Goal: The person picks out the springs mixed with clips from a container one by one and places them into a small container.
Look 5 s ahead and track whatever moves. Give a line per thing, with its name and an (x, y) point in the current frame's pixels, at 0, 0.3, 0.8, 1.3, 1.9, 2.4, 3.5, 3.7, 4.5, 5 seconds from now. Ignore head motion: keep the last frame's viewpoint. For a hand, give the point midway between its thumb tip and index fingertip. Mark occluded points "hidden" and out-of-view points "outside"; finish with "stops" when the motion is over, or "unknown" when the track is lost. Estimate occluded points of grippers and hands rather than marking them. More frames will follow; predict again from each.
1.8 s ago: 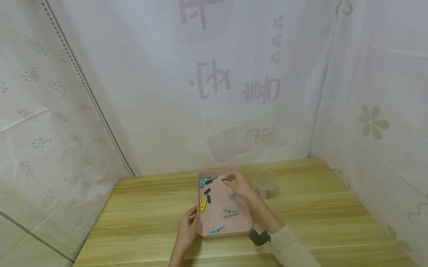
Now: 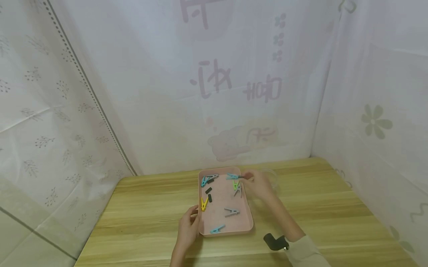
small black spring: (241, 177) (245, 176) (249, 175) (255, 174) (259, 175) (264, 174) (271, 176) stops
right hand: (249, 179) (253, 177) (257, 176) (264, 175) (268, 176) (272, 176) (279, 177) stops

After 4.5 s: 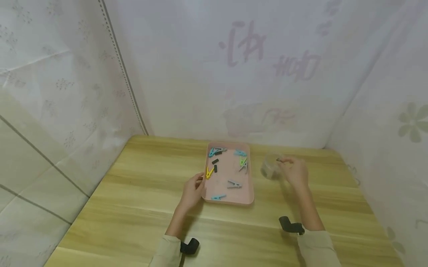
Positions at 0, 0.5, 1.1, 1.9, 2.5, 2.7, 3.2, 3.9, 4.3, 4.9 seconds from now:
small black spring: (279, 159) (279, 161) (278, 161) (274, 163) stops
right hand: (288, 162) (288, 163) (286, 163) (286, 164) (289, 162) (288, 160) (284, 157) (276, 157) (270, 157) (261, 158)

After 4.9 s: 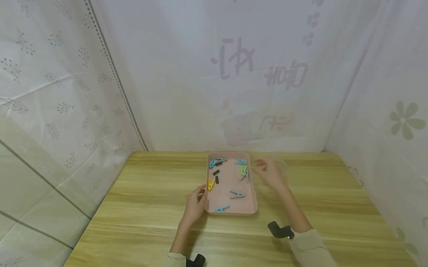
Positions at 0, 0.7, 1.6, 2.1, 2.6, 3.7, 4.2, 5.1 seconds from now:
right hand: (261, 164) (253, 166) (244, 170) (241, 171) (237, 172) (230, 176) (228, 177) (226, 181)

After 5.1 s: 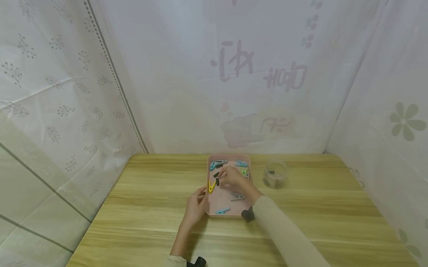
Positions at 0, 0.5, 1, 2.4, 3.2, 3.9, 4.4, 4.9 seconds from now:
small black spring: (217, 182) (218, 181) (218, 181) (220, 177) (221, 176) (222, 175) stops
right hand: (227, 183) (226, 183) (226, 183) (228, 179) (230, 178) (230, 176) stops

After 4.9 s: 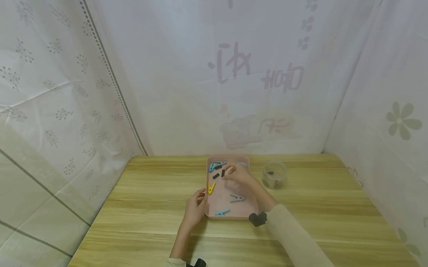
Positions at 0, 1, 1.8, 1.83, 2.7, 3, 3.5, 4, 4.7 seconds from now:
small black spring: (223, 174) (227, 174) (232, 173) (232, 173) (236, 172) (240, 173) (245, 173) (249, 173) (255, 174)
right hand: (231, 174) (234, 175) (240, 174) (240, 174) (245, 173) (248, 173) (253, 174) (258, 173) (264, 175)

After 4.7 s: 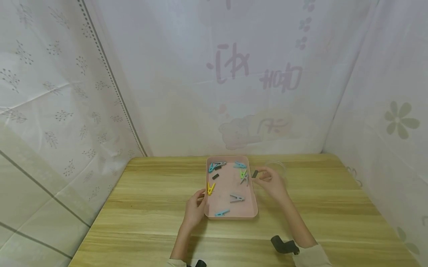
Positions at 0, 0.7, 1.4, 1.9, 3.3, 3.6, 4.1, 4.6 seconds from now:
small black spring: (255, 174) (261, 174) (268, 172) (273, 171) (278, 170) (278, 169) (278, 170) hidden
right hand: (263, 175) (269, 174) (276, 173) (280, 172) (288, 171) stops

